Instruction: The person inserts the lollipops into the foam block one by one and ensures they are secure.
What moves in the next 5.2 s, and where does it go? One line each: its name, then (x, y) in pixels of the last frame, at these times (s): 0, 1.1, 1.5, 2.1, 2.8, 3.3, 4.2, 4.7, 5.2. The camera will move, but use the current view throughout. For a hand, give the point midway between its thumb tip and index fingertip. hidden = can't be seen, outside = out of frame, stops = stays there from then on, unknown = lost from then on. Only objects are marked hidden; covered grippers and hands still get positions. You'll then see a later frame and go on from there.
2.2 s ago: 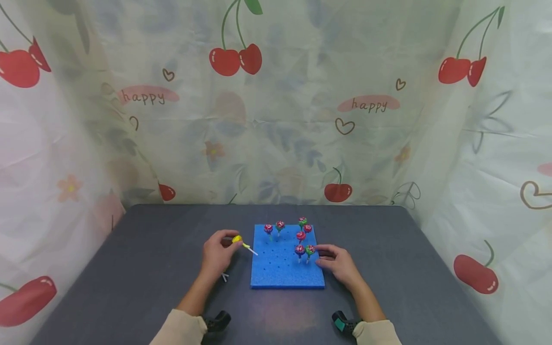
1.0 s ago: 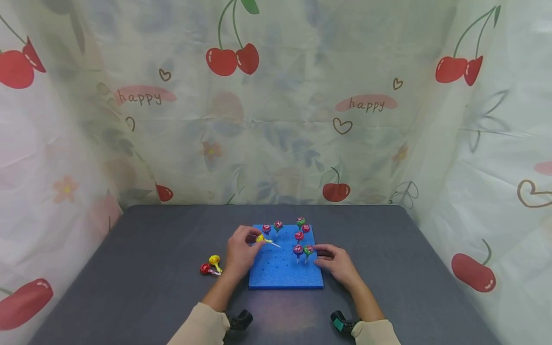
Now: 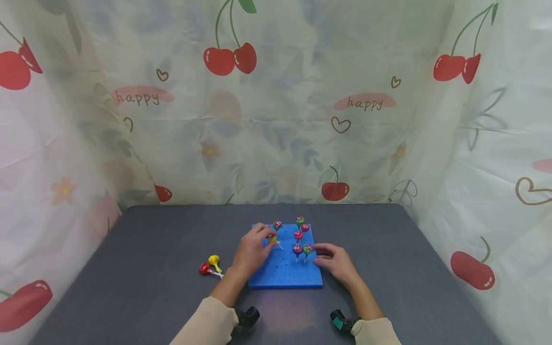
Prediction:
left hand: (277, 237) (285, 235) (285, 236) (276, 239) (256, 251) (239, 252) (221, 252) stops

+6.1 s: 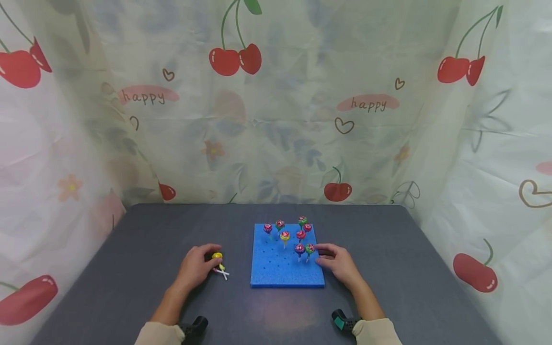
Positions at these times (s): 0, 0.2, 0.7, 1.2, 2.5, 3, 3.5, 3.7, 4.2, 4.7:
yellow lollipop: (217, 258) (218, 257) (222, 251) (227, 246) (250, 242) (256, 243) (260, 243) (263, 243) (269, 242) (274, 243)
left hand: (223, 251) (224, 250) (226, 246) (232, 242) (252, 238) (258, 238) (262, 239) (265, 239) (271, 238) (277, 239)

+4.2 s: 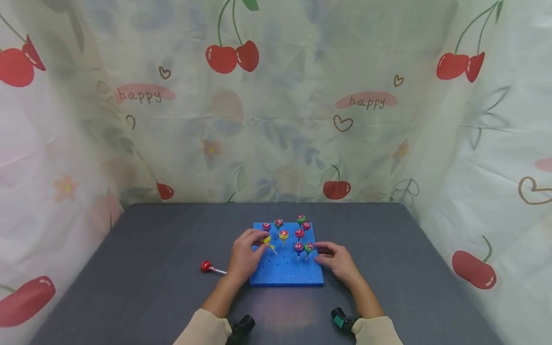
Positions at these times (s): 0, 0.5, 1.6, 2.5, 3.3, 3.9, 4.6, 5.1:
left hand: (269, 237) (276, 238) (277, 241) (278, 242) (278, 242) (277, 241) (265, 244) (254, 249)

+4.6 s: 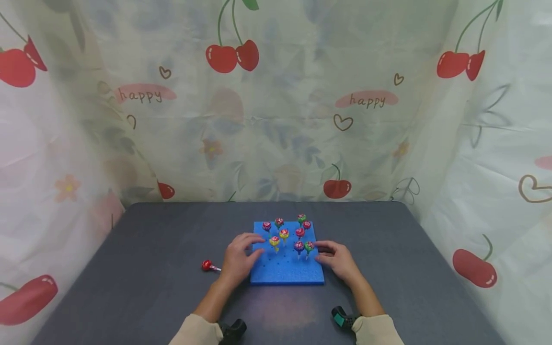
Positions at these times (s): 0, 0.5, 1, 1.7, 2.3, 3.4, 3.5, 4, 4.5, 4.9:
red lollipop: (207, 265) (207, 265) (207, 265) (207, 265) (207, 266) (210, 261) (212, 261) (222, 261) (231, 261) (237, 261)
left hand: (265, 243) (254, 248) (240, 253) (227, 258) (219, 263) (218, 259) (219, 258) (229, 259) (237, 258) (241, 257)

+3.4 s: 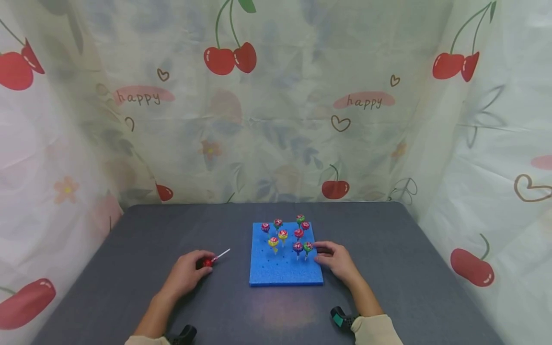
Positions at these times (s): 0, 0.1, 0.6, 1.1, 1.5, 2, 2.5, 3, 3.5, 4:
red lollipop: (209, 263) (211, 262) (221, 263) (230, 262) (236, 262) (241, 261) (248, 256) (257, 252) (261, 254) (261, 254)
left hand: (217, 260) (218, 260) (228, 260) (236, 260) (240, 258) (244, 257) (252, 254) (260, 250) stops

